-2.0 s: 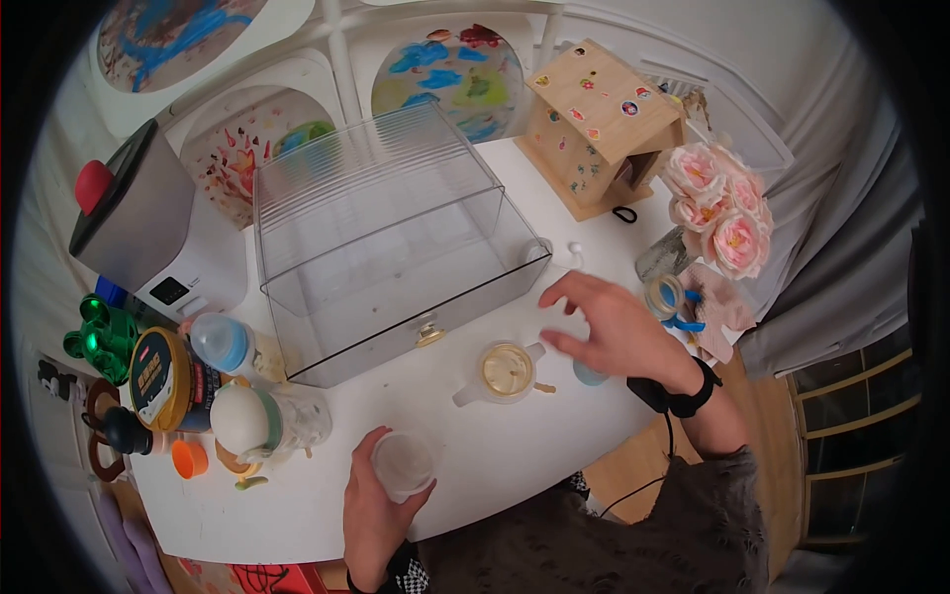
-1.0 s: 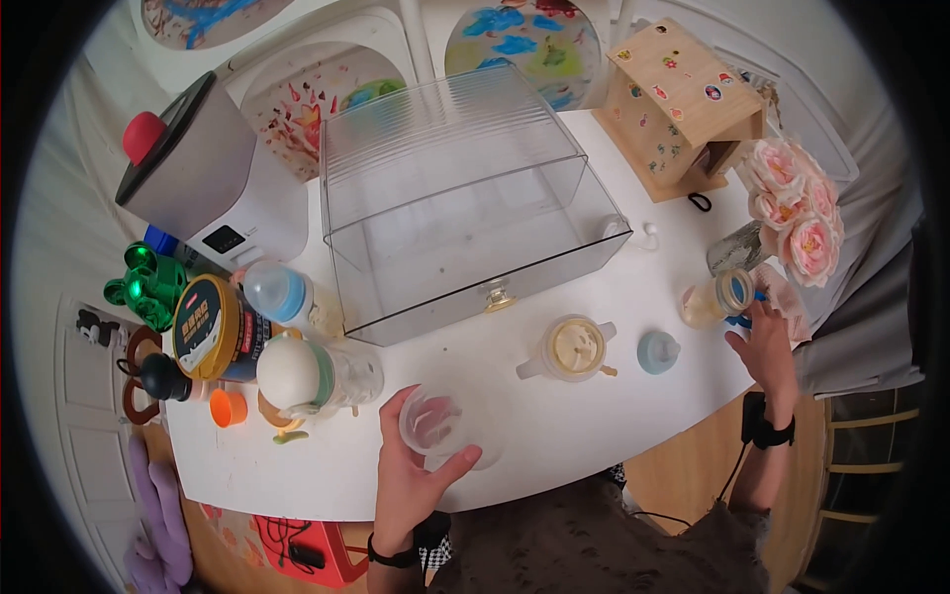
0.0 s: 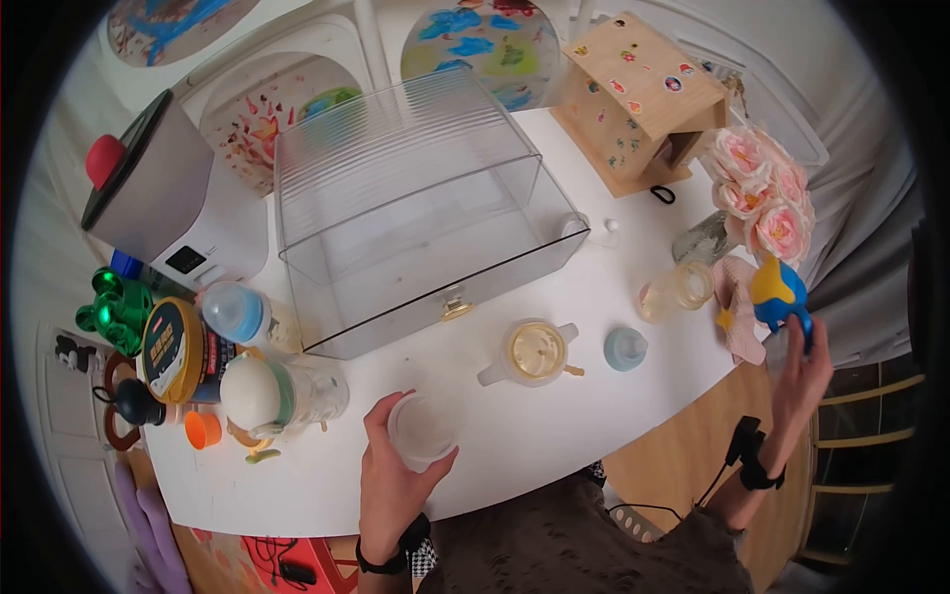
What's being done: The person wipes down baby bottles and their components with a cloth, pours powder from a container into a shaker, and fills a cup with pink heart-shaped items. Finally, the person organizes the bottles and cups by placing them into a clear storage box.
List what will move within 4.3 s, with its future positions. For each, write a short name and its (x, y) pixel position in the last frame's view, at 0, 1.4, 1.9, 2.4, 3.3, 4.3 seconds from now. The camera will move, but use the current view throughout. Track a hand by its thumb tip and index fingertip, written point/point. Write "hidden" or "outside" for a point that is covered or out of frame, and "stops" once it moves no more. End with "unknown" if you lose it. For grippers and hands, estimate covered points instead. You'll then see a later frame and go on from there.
clear sippy cup body with star print: (423, 426) (415, 499) (431, 490) (434, 476) (413, 489) (376, 488)
blue and yellow sippy lid with handles: (778, 294) (468, 465) (477, 474) (504, 432) (450, 460) (462, 461)
left hand: (454, 451)/(395, 395) (474, 537)/(421, 417) (482, 515)/(435, 420) (470, 516)/(441, 424) (469, 516)/(363, 413) (401, 520)/(335, 426)
right hand: (796, 322)/(797, 326) (519, 491)/(528, 432) (499, 516)/(469, 417) (503, 518)/(538, 343) (462, 516)/(453, 387) (463, 514)/(472, 397)

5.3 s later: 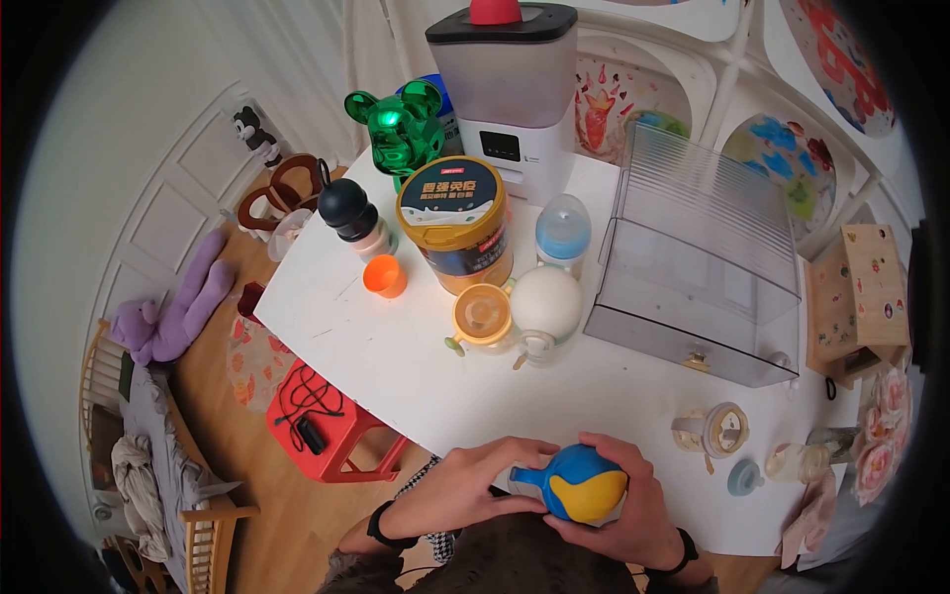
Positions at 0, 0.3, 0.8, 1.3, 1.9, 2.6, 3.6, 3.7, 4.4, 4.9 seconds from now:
clear sippy cup body with star print: (522, 478) (452, 471) (398, 335) (422, 316) stops
blue and yellow sippy lid with handles: (583, 486) (489, 477) (390, 309) (404, 299) stops
small baby bottle with translucent white handles: (714, 431) (714, 431) (714, 431) (714, 431) (714, 431) (714, 425) (669, 431) (671, 433) (655, 436) (667, 443)
translucent white lid with weighted straw: (784, 364) (784, 364) (784, 364) (784, 364) (784, 364) (784, 364) (774, 409) (773, 408) (791, 430) (802, 492)
left hand: (540, 518)/(550, 457) (459, 505)/(444, 476) (395, 346)/(374, 357) (411, 335)/(392, 336) (617, 471)/(632, 390) (701, 453)/(729, 392) (660, 464)/(680, 392) (661, 466)/(688, 398) (646, 467)/(662, 394) (659, 474)/(678, 410)
right hand: (547, 526)/(598, 450) (560, 516)/(600, 456) (622, 487)/(627, 471) (709, 492)/(720, 478) (733, 490)/(763, 456) (725, 482)/(757, 446) (769, 422)/(785, 408) (763, 417)/(786, 394) (777, 450)/(797, 426) (755, 514)/(824, 455)

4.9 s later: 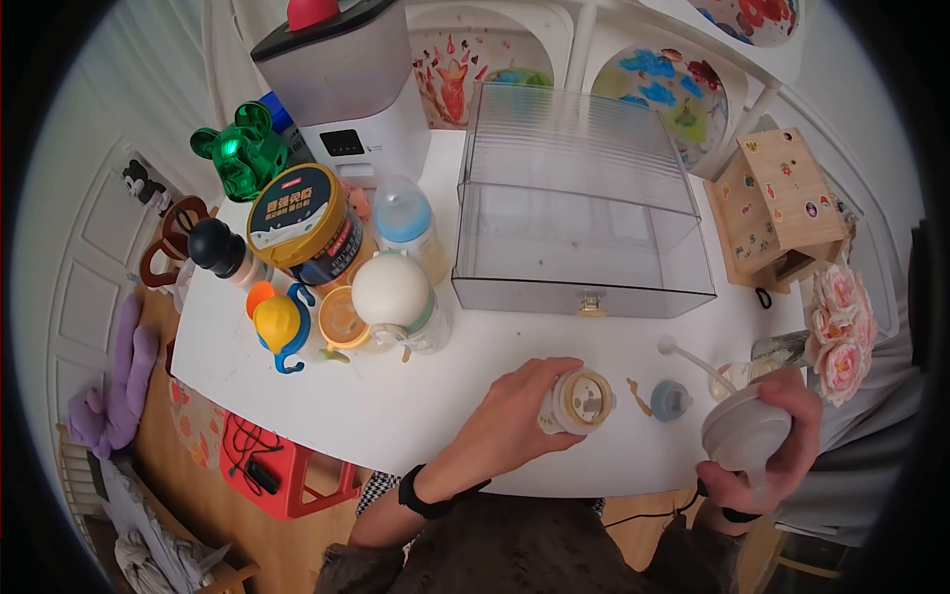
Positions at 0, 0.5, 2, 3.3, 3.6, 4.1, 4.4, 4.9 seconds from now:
small baby bottle with translucent white handles: (576, 402) (590, 397) (573, 404) (551, 432) (440, 440) (337, 394) (336, 381) (337, 382)
translucent white lid with weighted straw: (745, 432) (668, 404) (608, 395) (574, 421) (447, 429) (311, 395) (308, 383) (310, 382)
light blue bottle collar with nipple: (669, 399) (669, 399) (669, 399) (669, 399) (669, 399) (669, 399) (662, 400) (798, 375)
left hand: (577, 437)/(577, 366) (594, 433)/(576, 354) (584, 434)/(582, 362) (560, 455)/(546, 386) (458, 468)/(421, 395) (342, 416)/(276, 364) (343, 403)/(274, 358) (332, 445)/(233, 440)
right hand: (693, 464)/(763, 386) (632, 445)/(661, 361) (593, 440)/(621, 365) (540, 436)/(561, 382) (553, 446)/(563, 400) (664, 413)/(697, 365) (655, 418)/(671, 380) (787, 382)/(814, 355)

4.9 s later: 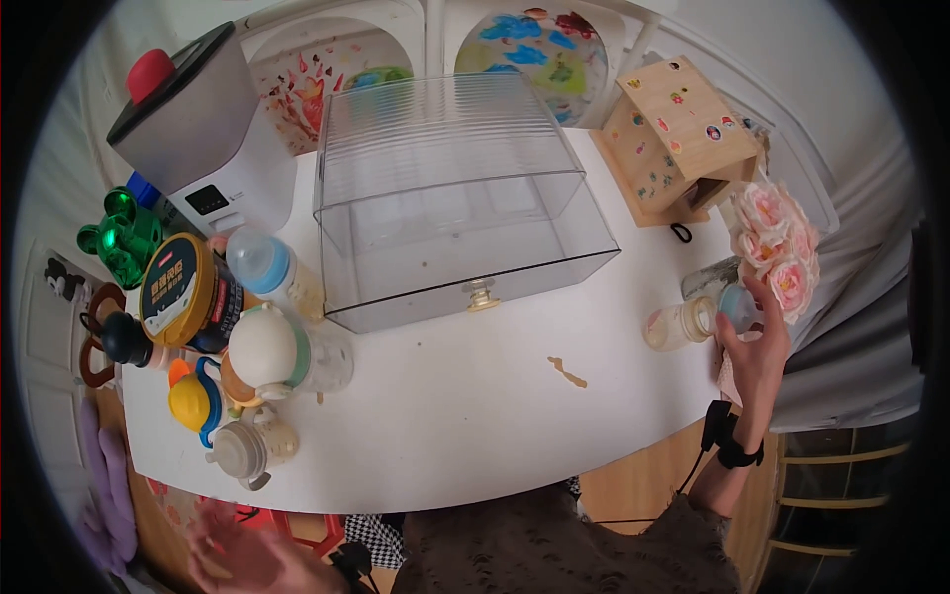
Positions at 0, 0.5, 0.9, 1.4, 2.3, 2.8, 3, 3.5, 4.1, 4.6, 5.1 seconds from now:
light blue bottle collar with nipple: (738, 307) (709, 310) (651, 403) (549, 436) (517, 479) (562, 441) (550, 422) (554, 370) (474, 436) (491, 409) (585, 311)
clear baby bottle with pink print: (678, 324) (670, 323) (550, 423) (472, 446) (440, 470) (467, 469) (457, 449) (464, 432) (440, 481) (457, 464) (578, 369)
left hand: (261, 511)/(181, 529) (424, 482)/(337, 456) (511, 475)/(455, 379) (439, 466)/(434, 427) (400, 429)/(438, 458) (452, 506)/(428, 438) (455, 487)/(416, 421) (469, 473)/(410, 414) (473, 499)/(439, 423) (502, 497)/(457, 422) (516, 403)/(497, 349)
right hand: (727, 318)/(750, 283) (688, 327)/(717, 288) (610, 460)/(669, 362) (546, 485)/(544, 434) (527, 486)/(506, 506) (532, 475)/(535, 413) (546, 453)/(528, 386) (529, 441)/(537, 340) (469, 499)/(448, 348) (461, 483)/(491, 284) (559, 381)/(565, 304)

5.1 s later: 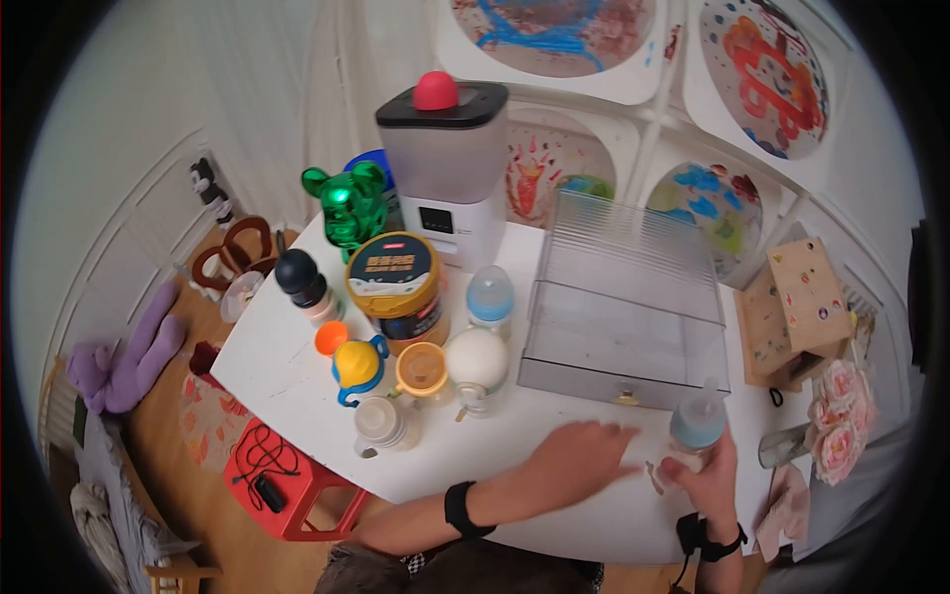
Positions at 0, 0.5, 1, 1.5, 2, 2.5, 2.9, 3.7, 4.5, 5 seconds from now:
light blue bottle collar with nipple: (698, 422) (698, 397) (705, 448) (779, 437) (742, 423) (758, 435) stops
clear baby bottle with pink print: (681, 457) (699, 430) (710, 471) (760, 479) (732, 457) (737, 442) stops
clear storage box drawer with gold knob: (626, 352) (626, 352) (628, 381) (618, 386) stops
tall clear bottle with green collar and white dome lid: (478, 368) (478, 368) (478, 368) (478, 368) (478, 368) (482, 365) (452, 395) (594, 371) (550, 371) (543, 383)
left hand: (631, 469)/(634, 429) (646, 341)/(659, 323) (616, 329)/(640, 309) (645, 442)/(670, 388) (486, 404)/(452, 346) (499, 396)/(467, 330) (501, 424)/(421, 336) (581, 431)/(530, 344) (557, 455)/(552, 393) (556, 458)/(557, 400)
right hand: (663, 465)/(685, 415) (663, 443)/(681, 406) (660, 493)/(680, 454) (754, 472)/(768, 457) (731, 459)/(744, 443) (733, 453)/(755, 428) (735, 492)/(776, 460) (588, 428)/(601, 402) (547, 398)/(568, 414) (563, 391)/(576, 401)

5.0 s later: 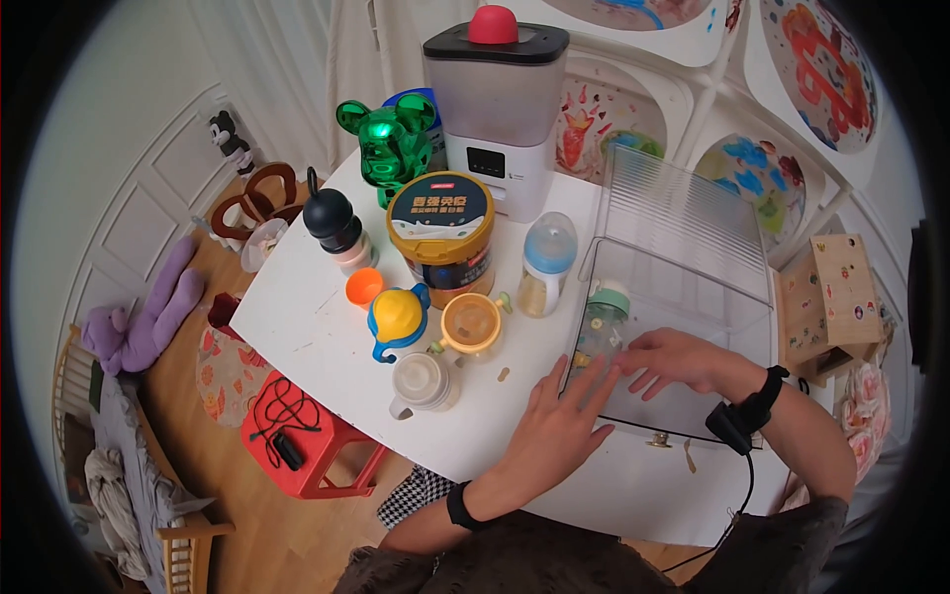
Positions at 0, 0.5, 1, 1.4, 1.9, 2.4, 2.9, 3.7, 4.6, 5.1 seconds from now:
yellow-collared cup with green handles: (472, 327) (472, 327) (472, 327) (472, 327) (484, 328) (500, 319) (680, 378) (661, 378) (648, 382) (645, 383)
left hand: (607, 428)/(617, 366) (392, 308)/(371, 264) (418, 334)/(399, 283) (459, 319)/(452, 271) (478, 360)/(491, 297) (465, 374)/(507, 275) (628, 388)/(696, 298) (549, 453)/(605, 409) (544, 461)/(597, 411) (485, 388)/(505, 317)
right hand: (619, 356)/(626, 367) (654, 361)/(651, 335) (648, 415)/(647, 391) (650, 416)/(649, 394) (661, 424)/(660, 402) (661, 423)/(667, 375) (681, 464)/(707, 386) (656, 429)/(690, 381) (652, 412)/(678, 361) (655, 404)/(681, 355)

